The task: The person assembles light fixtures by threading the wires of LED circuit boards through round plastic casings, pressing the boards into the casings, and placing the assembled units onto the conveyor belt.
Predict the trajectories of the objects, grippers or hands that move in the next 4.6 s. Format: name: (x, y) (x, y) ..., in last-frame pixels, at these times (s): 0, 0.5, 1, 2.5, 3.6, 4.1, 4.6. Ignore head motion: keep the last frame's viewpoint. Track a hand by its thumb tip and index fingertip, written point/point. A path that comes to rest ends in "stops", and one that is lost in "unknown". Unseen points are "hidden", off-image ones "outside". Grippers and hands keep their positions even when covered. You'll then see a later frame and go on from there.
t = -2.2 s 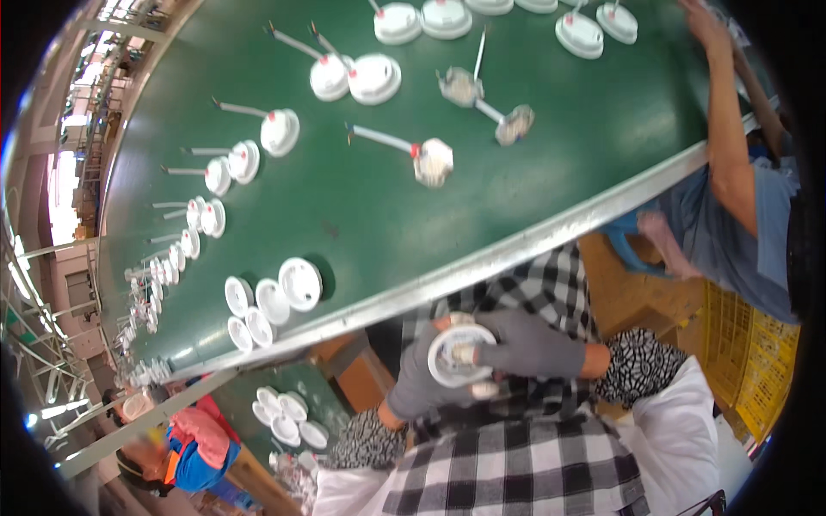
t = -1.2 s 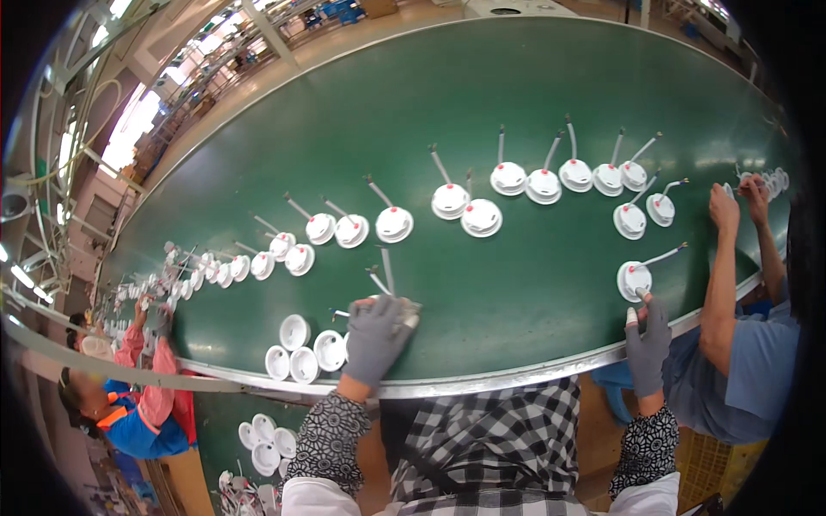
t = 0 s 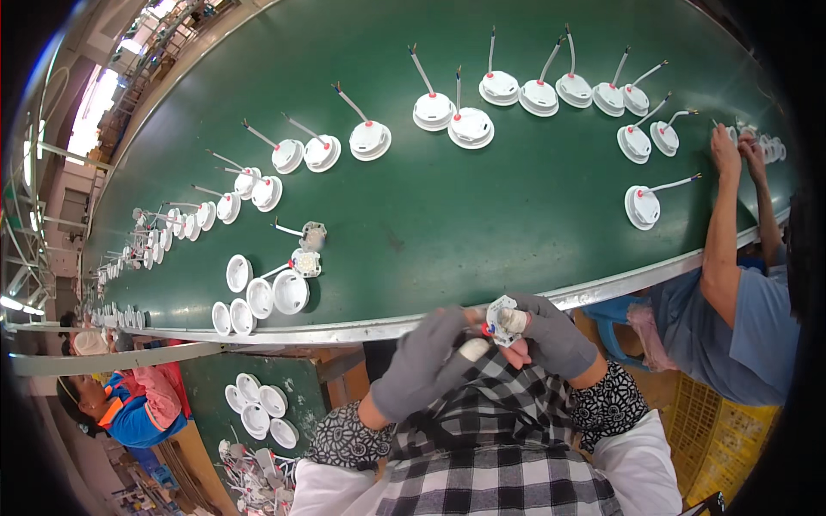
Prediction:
LED circuit board with wire: (505, 320) (545, 297) (547, 312) (509, 315) (491, 378) (424, 377) (416, 381)
white round plastic casing: (290, 292) (290, 292) (290, 292) (468, 362) (391, 353) (416, 375) (409, 380)
left hand: (471, 340)/(469, 314) (451, 361)/(448, 352) (423, 396)/(432, 381) (473, 402)/(453, 327) (410, 368)/(371, 324) (423, 395)/(401, 343) (426, 403)/(409, 351)
right hand: (509, 314)/(490, 330) (541, 295)/(523, 304) (553, 305)/(539, 316) (483, 327)/(485, 314) (482, 386)/(488, 379) (435, 393)/(429, 367) (426, 393)/(422, 375)

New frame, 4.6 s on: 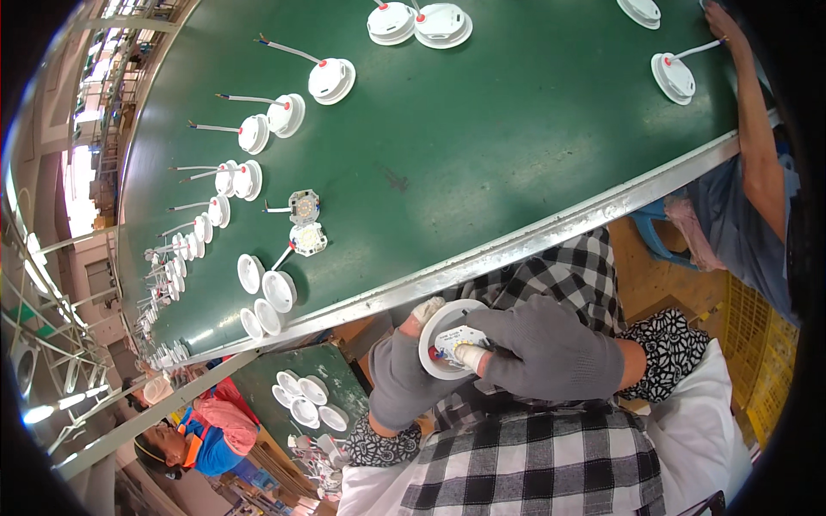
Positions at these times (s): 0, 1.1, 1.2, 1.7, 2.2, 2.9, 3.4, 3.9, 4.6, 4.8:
LED circuit board with wire: (461, 343) (456, 361) (457, 361) hidden hidden hidden (483, 383) (482, 391) (477, 370) (479, 366)
white round plastic casing: (456, 339) (456, 360) (456, 359) (489, 360) (529, 387) (516, 363) (483, 382) (481, 391) (477, 370) (479, 366)
left hand: (480, 361)/(447, 305) (431, 370)/(437, 349) (428, 369)/(435, 348) (471, 382)/(476, 364) (496, 405)/(497, 396) (495, 389)/(477, 348) (489, 424)/(483, 346) (485, 440)/(487, 359) (509, 411)/(471, 340) (514, 405)/(467, 338)
right hand: (474, 358)/(467, 334) (466, 398)/(455, 316) (468, 395)/(462, 318) (489, 399)/(480, 330) (526, 416)/(508, 369) (502, 391)/(504, 349) (518, 399)/(500, 382) (516, 409)/(504, 402) (512, 386)/(495, 370) (511, 383)/(496, 363)

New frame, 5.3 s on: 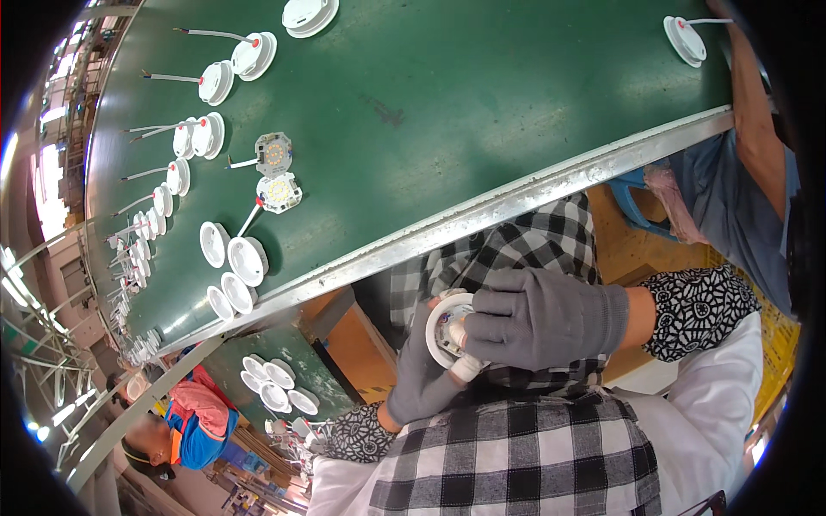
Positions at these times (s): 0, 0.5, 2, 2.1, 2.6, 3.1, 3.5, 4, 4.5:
LED circuit board with wire: (453, 330) (449, 344) (445, 331) (448, 334) (450, 344) (449, 355) (442, 364) hidden hidden
LED circuit board with wire: (274, 154) (274, 154) (274, 154) (274, 154) (274, 154) (274, 154) (274, 154) (274, 154) (271, 133)
white round plastic casing: (456, 330) (451, 347) (448, 332) (451, 334) (454, 345) (452, 355) (443, 364) (589, 91) (545, 17)
left hand: (477, 366)/(444, 295) (472, 374)/(451, 311) (489, 368)/(429, 291) (492, 369)/(434, 296) (492, 379)/(438, 307) (490, 384)/(441, 317) (480, 393)/(439, 328) (258, 252)/(245, 231) (277, 151)/(264, 141)
right hand: (494, 344)/(478, 333) (491, 361)/(490, 310) (457, 336)/(450, 311) (457, 333)/(451, 312) (455, 339)/(443, 313) (452, 353)/(435, 327) (456, 371)/(437, 343) (607, 114)/(581, 72) (597, 98)/(586, 43)

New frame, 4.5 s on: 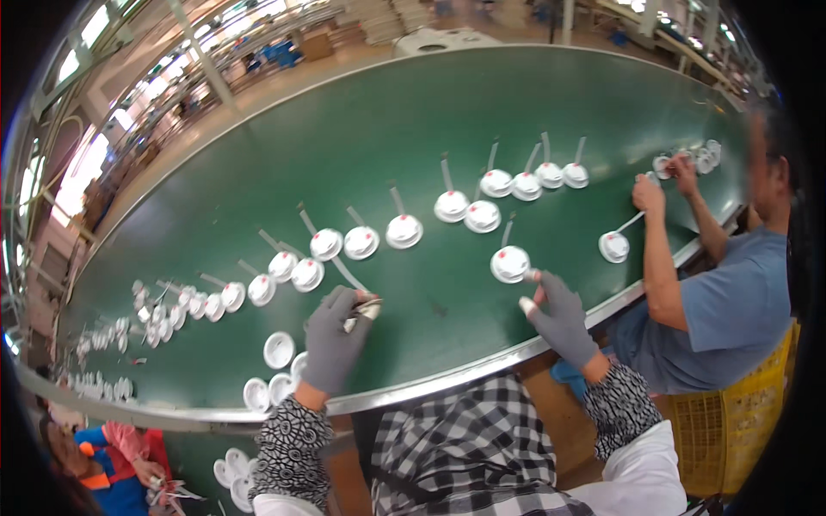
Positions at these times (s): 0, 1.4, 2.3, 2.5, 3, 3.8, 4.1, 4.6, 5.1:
LED circuit board with wire: (365, 304) (448, 416) (524, 327) (481, 353) (443, 385) (487, 418) (466, 427) (391, 441) (382, 440)
white round plastic casing: (309, 372) (309, 372) (309, 372) (310, 376) (419, 410) (367, 419) (369, 426) (381, 440) (378, 442)
left hand: (370, 315)/(364, 307) (419, 439)/(421, 442) (319, 404)/(317, 395) (307, 366)/(312, 352) (393, 408)/(391, 400) (394, 439)/(350, 396) (391, 445)/(347, 405) (398, 454)/(361, 415) (396, 454)/(368, 419)
right hand: (525, 309)/(523, 281) (443, 415)/(438, 423) (527, 323)/(518, 335) (485, 340)/(480, 354) (428, 389)/(429, 383) (484, 425)/(475, 416) (460, 436)/(456, 432) (402, 449)/(401, 435) (387, 461)/(389, 407)

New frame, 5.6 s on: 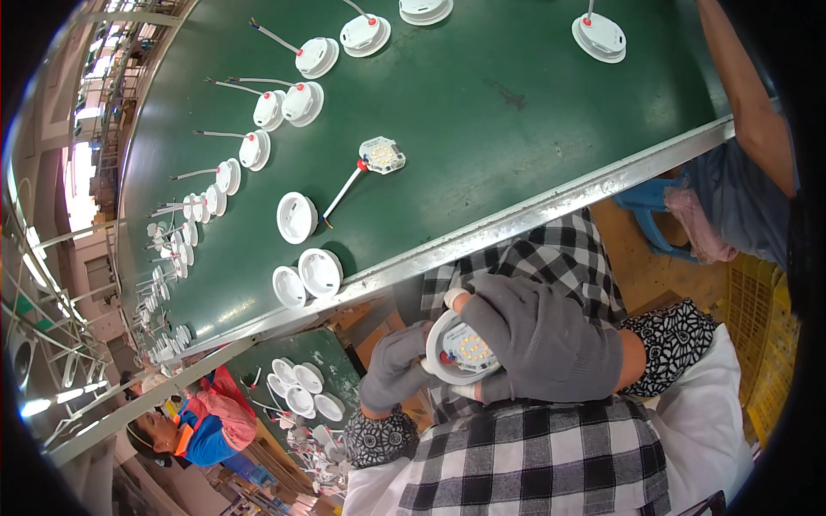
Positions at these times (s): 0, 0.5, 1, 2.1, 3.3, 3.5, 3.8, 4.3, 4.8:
LED circuit board with wire: (467, 347) (495, 358) hidden (482, 365) (476, 372) (475, 371) (473, 375) (466, 366) (453, 348)
white round plastic casing: (462, 346) (484, 359) (522, 368) (476, 369) (474, 372) (473, 370) (468, 375) (465, 369) (453, 351)
left hand: (446, 370)/(444, 339) (454, 380)/(460, 362) (504, 387)/(508, 372) (493, 410)/(480, 331) (492, 411)/(479, 331) (495, 396)/(481, 328) (473, 371)/(475, 333) (471, 403)/(471, 332) (483, 396)/(448, 306)
right hand: (478, 383)/(465, 294) (500, 400)/(470, 308) (532, 397)/(500, 347) (515, 381)/(491, 332) (520, 391)/(496, 386) (510, 377)/(483, 374) (490, 359)/(463, 341) (475, 364)/(471, 347) (460, 353)/(447, 329)

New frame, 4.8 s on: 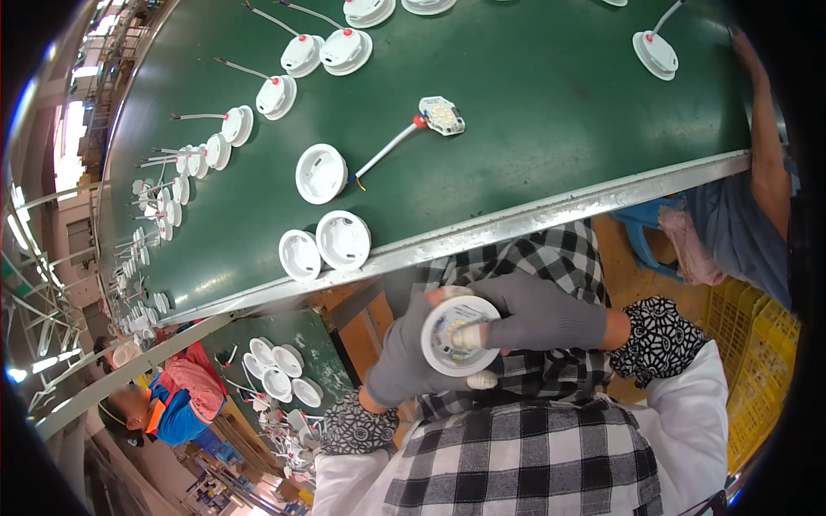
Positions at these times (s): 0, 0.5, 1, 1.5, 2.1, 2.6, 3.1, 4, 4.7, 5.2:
LED circuit board with wire: (460, 333) (447, 318) (456, 331) (455, 339) (461, 328) (456, 332) (463, 346) hidden hidden hidden
LED circuit board with wire: (441, 116) (441, 116) (441, 116) (441, 116) (441, 116) (441, 116) (441, 116) (441, 116) (440, 209) (497, 187)
white round plastic casing: (461, 335) (446, 321) (458, 332) (458, 340) (463, 331) (456, 338) (465, 353) (553, 70) stops
white round plastic casing: (321, 173) (321, 173) (321, 173) (321, 173) (321, 173) (321, 173) (321, 173) (269, 212) (212, 240) (212, 240)
white round plastic casing: (343, 240) (343, 240) (343, 240) (343, 240) (343, 240) (343, 240) (343, 240) (282, 262) (226, 277) (226, 277)
white round plastic casing: (299, 255) (299, 255) (299, 255) (299, 255) (299, 255) (299, 255) (299, 255) (255, 271) (207, 285) (207, 285)
left hand: (485, 384)/(455, 289) (486, 362)/(425, 282) (493, 367)/(438, 296) (494, 372)/(447, 301) (500, 364)/(457, 288) (494, 372)/(447, 293) (498, 388)/(460, 312) (324, 211)/(303, 185) (442, 259)/(439, 231) (413, 296)/(404, 281)
right hand: (470, 337)/(453, 312) (474, 335)/(459, 302) (450, 331)/(449, 309) (455, 336)/(447, 313) (464, 329)/(451, 298) (476, 325)/(455, 298) (469, 348)/(455, 319) (506, 167)/(492, 83) (461, 222)/(452, 206) (492, 186)/(492, 209)

